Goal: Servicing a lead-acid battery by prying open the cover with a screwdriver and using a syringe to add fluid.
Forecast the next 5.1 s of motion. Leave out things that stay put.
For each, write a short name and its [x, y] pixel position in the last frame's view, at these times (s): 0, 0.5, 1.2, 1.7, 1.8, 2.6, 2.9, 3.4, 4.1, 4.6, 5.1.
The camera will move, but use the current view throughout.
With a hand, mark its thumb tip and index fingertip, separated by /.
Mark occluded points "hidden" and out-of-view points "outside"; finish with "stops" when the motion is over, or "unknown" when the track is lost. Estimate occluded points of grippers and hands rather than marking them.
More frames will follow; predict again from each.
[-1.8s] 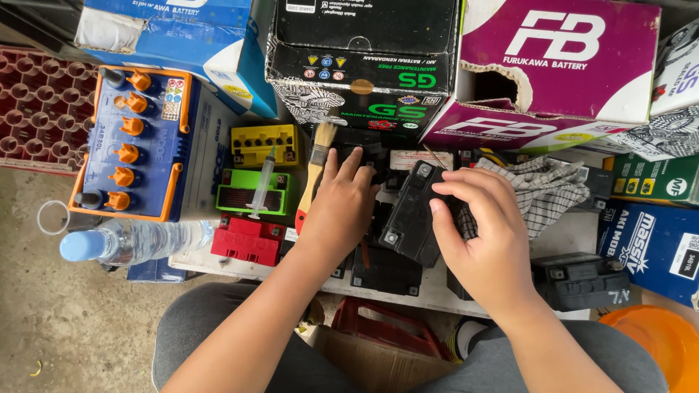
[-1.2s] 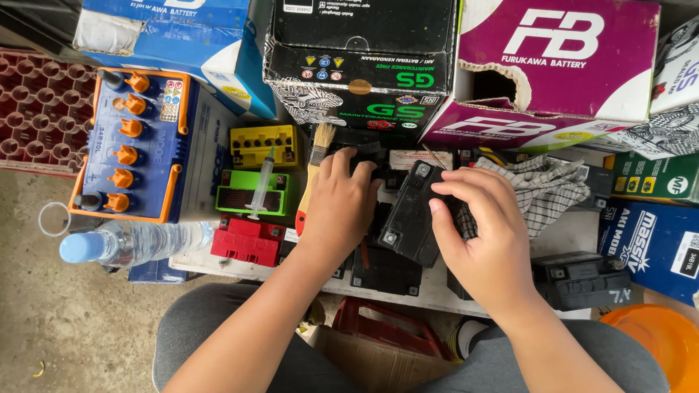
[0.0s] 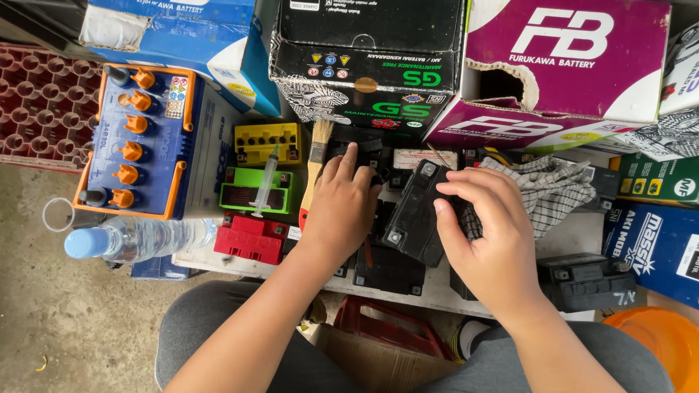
screwdriver with black and orange handle: hidden hidden hidden hidden hidden hidden hidden hidden [486, 212] [481, 207] [535, 181]
black plastic battery cover strip: [359, 146] [357, 147] [356, 147] [346, 138] [345, 137] [341, 132] [341, 132] [340, 131] hidden hidden hidden
left hand: [377, 189]/[370, 176] [377, 199]/[368, 185] [370, 188]/[363, 175] [368, 185]/[361, 172] [367, 182]/[359, 169] [369, 176]/[360, 162] [369, 175]/[360, 162] [361, 159]/[353, 147] [366, 158]/[353, 130] [453, 239]/[428, 164] [437, 257]/[434, 170]
right hand: [440, 198]/[439, 186] [439, 198]/[439, 186] [438, 198]/[438, 188] [438, 199]/[438, 189] [438, 199]/[438, 189] [439, 199]/[438, 189] [439, 199]/[438, 189] [443, 197]/[443, 187] [509, 189]/[503, 177] [490, 238]/[494, 209] [546, 185]/[571, 143]

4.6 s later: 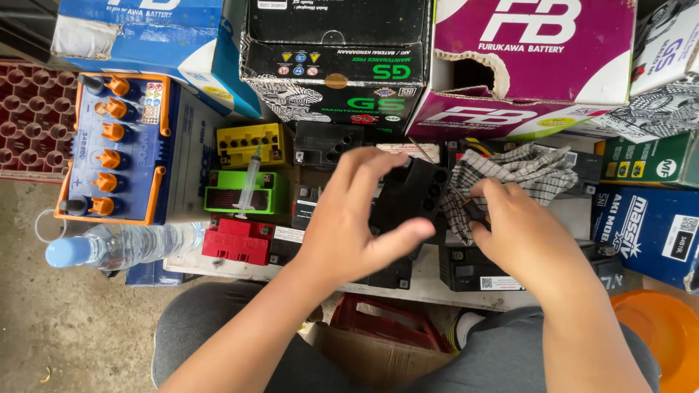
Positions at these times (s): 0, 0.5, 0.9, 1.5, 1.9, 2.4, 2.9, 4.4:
small black battery with open filler holes: [411, 201] [417, 206] [412, 201] [406, 199] [407, 210] [410, 216] stops
screwdriver with black and orange handle: [464, 198] [510, 169] [594, 142] [570, 169] [560, 174] [540, 181] [544, 181] [537, 180]
left hand: [427, 229]/[401, 156] [420, 249]/[409, 162] [404, 246]/[418, 159] [384, 239]/[411, 163] [380, 250]/[419, 176] [410, 259]/[426, 192] [413, 250]/[426, 187] [415, 248]/[427, 190]
right hand: [475, 228]/[478, 199] [521, 172]/[544, 128] [690, 140]/[676, 125] [641, 157]/[690, 103] [617, 161]/[675, 105] [602, 174]/[643, 124] [610, 172]/[643, 124] [602, 169]/[633, 120]

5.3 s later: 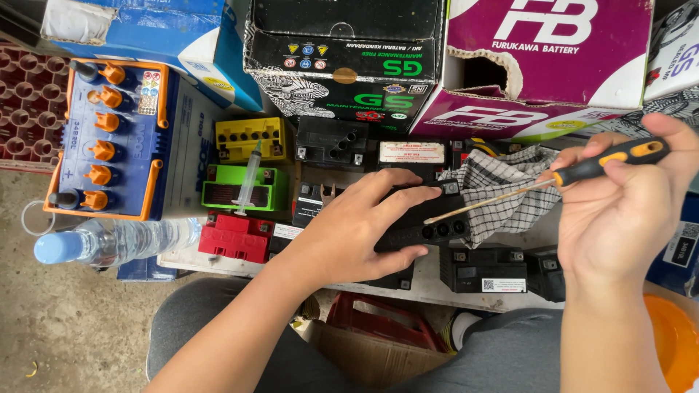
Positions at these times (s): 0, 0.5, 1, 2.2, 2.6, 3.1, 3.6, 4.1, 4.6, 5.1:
screwdriver with black and orange handle: [549, 182] [550, 182] [549, 182] [549, 181] [548, 180] [550, 182] [543, 184] [533, 196] [527, 212] [525, 214]
left hand: [424, 249]/[436, 192] [424, 249]/[436, 192] [424, 249]/[436, 192] [425, 249]/[437, 192] [425, 249]/[437, 192] [424, 249]/[437, 192] [425, 248]/[437, 191] [425, 249]/[437, 193] [405, 245]/[436, 195] [405, 242]/[437, 193]
right hand: [614, 172]/[647, 124] [615, 172]/[644, 123] [615, 172]/[645, 125] [615, 168]/[647, 122] [609, 169]/[643, 122] [611, 169]/[641, 121] [602, 170]/[631, 124] [574, 173]/[596, 161] [573, 200]/[586, 190] [562, 206]/[557, 198]

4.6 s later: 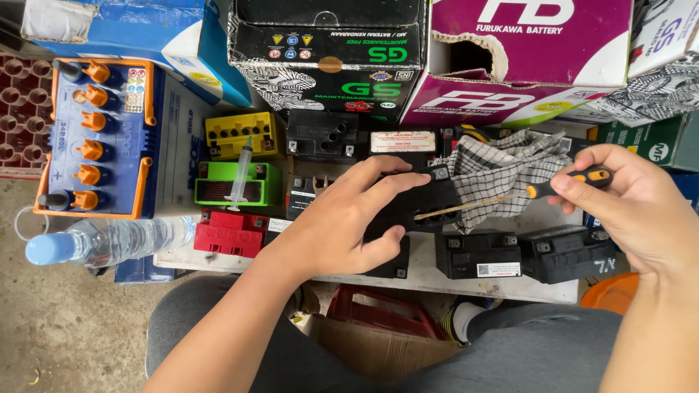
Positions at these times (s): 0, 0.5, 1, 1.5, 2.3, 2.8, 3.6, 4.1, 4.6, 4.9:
left hand: [396, 230]/[425, 179] [396, 228]/[425, 177] [397, 229]/[424, 176] [402, 216]/[424, 176] [394, 194]/[415, 165] stops
right hand: [562, 181]/[575, 171] [552, 187]/[547, 180] [547, 186]/[541, 182] [544, 185]/[540, 184] [534, 176]/[549, 198] [535, 162]/[569, 214] [535, 162]/[567, 214] [533, 162]/[565, 213] [531, 164]/[563, 215] [533, 172]/[570, 220]

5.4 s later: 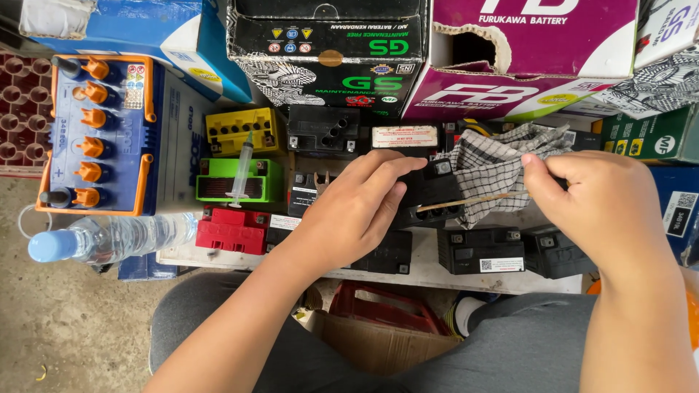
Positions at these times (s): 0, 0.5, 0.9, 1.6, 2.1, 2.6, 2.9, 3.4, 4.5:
screwdriver with black and orange handle: [521, 192] [521, 194] [521, 192] [518, 192] [523, 201] [523, 206] [524, 203] [523, 206] [522, 219]
left hand: [400, 189]/[422, 164] [401, 188]/[423, 162] [379, 159]/[401, 156] stops
right hand: [531, 161]/[581, 199] [528, 159]/[577, 196] [528, 156]/[575, 198] [529, 160]/[579, 199] [535, 168]/[583, 210] [528, 172]/[576, 218] [534, 171]/[577, 227] [522, 175]/[564, 226] [524, 186]/[557, 248]

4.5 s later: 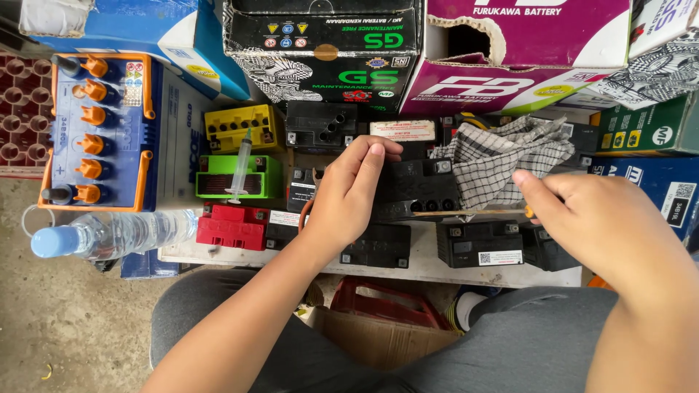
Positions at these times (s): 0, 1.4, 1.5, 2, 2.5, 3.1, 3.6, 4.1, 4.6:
left hand: [376, 148]/[399, 154] [394, 154]/[404, 160] [393, 155]/[405, 161] [379, 146]/[407, 155] [379, 146]/[407, 155] [381, 148]/[406, 156] [380, 147]/[406, 156] [376, 145]/[405, 156] [370, 141]/[405, 154]
right hand: [520, 179]/[554, 239] [510, 212]/[520, 220] [511, 213]/[523, 218] [512, 214]/[519, 218] [512, 212]/[522, 214] [514, 218]/[527, 213] [518, 213]/[524, 218] [512, 214]/[520, 213] [511, 212]/[525, 204]

